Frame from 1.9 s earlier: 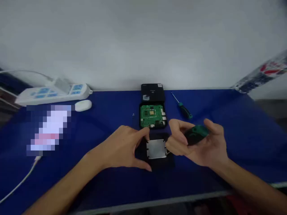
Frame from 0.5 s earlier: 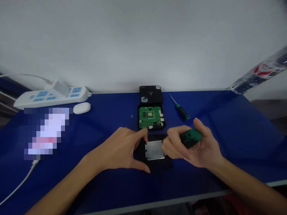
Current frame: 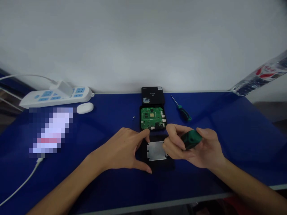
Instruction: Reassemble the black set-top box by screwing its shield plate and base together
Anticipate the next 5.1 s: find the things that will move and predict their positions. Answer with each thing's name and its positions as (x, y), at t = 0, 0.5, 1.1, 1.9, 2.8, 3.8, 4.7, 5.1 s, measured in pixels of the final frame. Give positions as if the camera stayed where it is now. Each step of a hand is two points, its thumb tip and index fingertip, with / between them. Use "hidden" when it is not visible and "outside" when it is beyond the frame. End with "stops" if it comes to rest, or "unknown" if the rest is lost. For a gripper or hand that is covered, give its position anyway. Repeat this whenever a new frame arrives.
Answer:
large green and black screwdriver: (189, 141) (187, 140) (187, 139) (188, 139) (192, 150) (189, 144) (189, 144) (189, 147)
right hand: (198, 125)/(184, 151) (204, 130)/(181, 148) (196, 119)/(184, 150) (205, 129)/(183, 144) (193, 129)/(193, 169) (212, 145)/(183, 146) (196, 125)/(185, 158) (196, 125)/(189, 165)

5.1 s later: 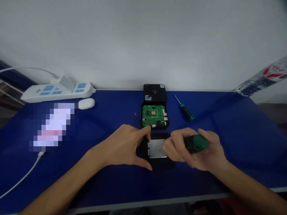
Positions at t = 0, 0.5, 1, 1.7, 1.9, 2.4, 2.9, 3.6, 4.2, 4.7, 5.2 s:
large green and black screwdriver: (193, 145) (194, 142) (192, 143) (192, 141) (191, 141) (193, 141) (191, 140) (190, 136) (191, 138) (193, 139) (192, 135)
right hand: (202, 122)/(192, 163) (202, 121)/(193, 160) (206, 124)/(188, 151) (198, 119)/(195, 160) (215, 132)/(184, 146) (212, 127)/(186, 150) (206, 121)/(185, 147) (210, 128)/(184, 142) (215, 129)/(184, 142) (213, 125)/(185, 146) (208, 121)/(185, 143)

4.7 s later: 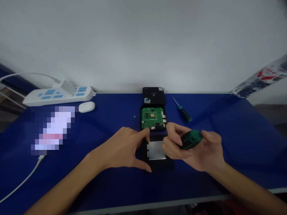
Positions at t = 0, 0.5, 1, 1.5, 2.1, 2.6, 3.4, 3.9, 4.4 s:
large green and black screwdriver: (189, 140) (188, 137) (189, 139) (189, 140) (191, 125) (194, 124) (193, 130) stops
tiny screw: hidden hidden hidden hidden (161, 150) (154, 144) (133, 117) stops
left hand: (157, 176)/(148, 145) (157, 175)/(148, 145) (156, 175)/(149, 145) (158, 175)/(149, 146) (160, 158)/(164, 146) (154, 146)/(156, 146) (130, 117)/(132, 118) (131, 118)/(134, 118) (144, 123)/(136, 130)
right hand: (207, 128)/(182, 147) (203, 124)/(183, 145) (203, 124)/(184, 148) (206, 129)/(182, 148) (203, 104)/(199, 133) (204, 109)/(202, 131) (206, 109)/(198, 139) (204, 110)/(196, 140) (198, 114)/(196, 139)

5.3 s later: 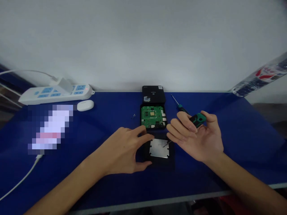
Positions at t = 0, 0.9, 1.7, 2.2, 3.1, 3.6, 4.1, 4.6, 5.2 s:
large green and black screwdriver: (193, 123) (194, 122) (190, 124) (181, 132) (186, 126) (186, 128) (188, 130) (188, 127) (190, 128)
left hand: (149, 160)/(154, 139) (162, 161)/(161, 133) (157, 162)/(162, 140) (157, 162)/(163, 140) (157, 168)/(162, 141) (159, 168)/(163, 141) (159, 169)/(163, 140) stops
right hand: (200, 107)/(199, 133) (207, 108)/(200, 134) (204, 112)/(193, 135) (197, 131)/(175, 136) (205, 113)/(182, 132) (195, 110)/(182, 139) (193, 109)/(187, 145) (198, 109)/(187, 142) (200, 107)/(189, 142)

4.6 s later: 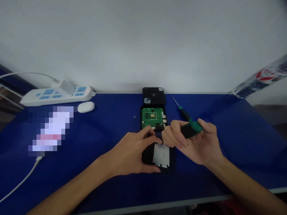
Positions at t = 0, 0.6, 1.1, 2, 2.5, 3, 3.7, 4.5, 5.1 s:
right hand: (199, 113)/(188, 146) (201, 110)/(190, 146) (200, 107)/(190, 146) (205, 120)/(183, 134) (205, 122)/(183, 135) (204, 113)/(186, 142) (203, 118)/(183, 139) (202, 122)/(180, 136) (199, 111)/(187, 149)

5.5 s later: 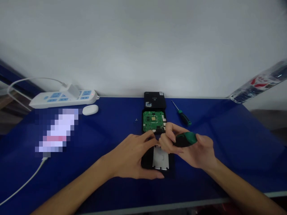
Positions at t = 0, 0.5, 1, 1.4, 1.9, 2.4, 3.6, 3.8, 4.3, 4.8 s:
left hand: (163, 179)/(164, 147) (161, 164)/(162, 146) (160, 161)/(160, 148) (160, 161)/(161, 148) (159, 161)/(160, 147) (160, 161)/(160, 148) (160, 160)/(160, 149) (160, 160)/(160, 150) (161, 153)/(161, 148) (160, 149)/(161, 149)
right hand: (199, 134)/(176, 145) (202, 122)/(182, 150) (201, 122)/(180, 151) (199, 122)/(180, 152) (198, 122)/(180, 153) (198, 122)/(180, 154) (199, 123)/(179, 155) (200, 126)/(179, 155) (201, 133)/(178, 148) (198, 119)/(186, 158)

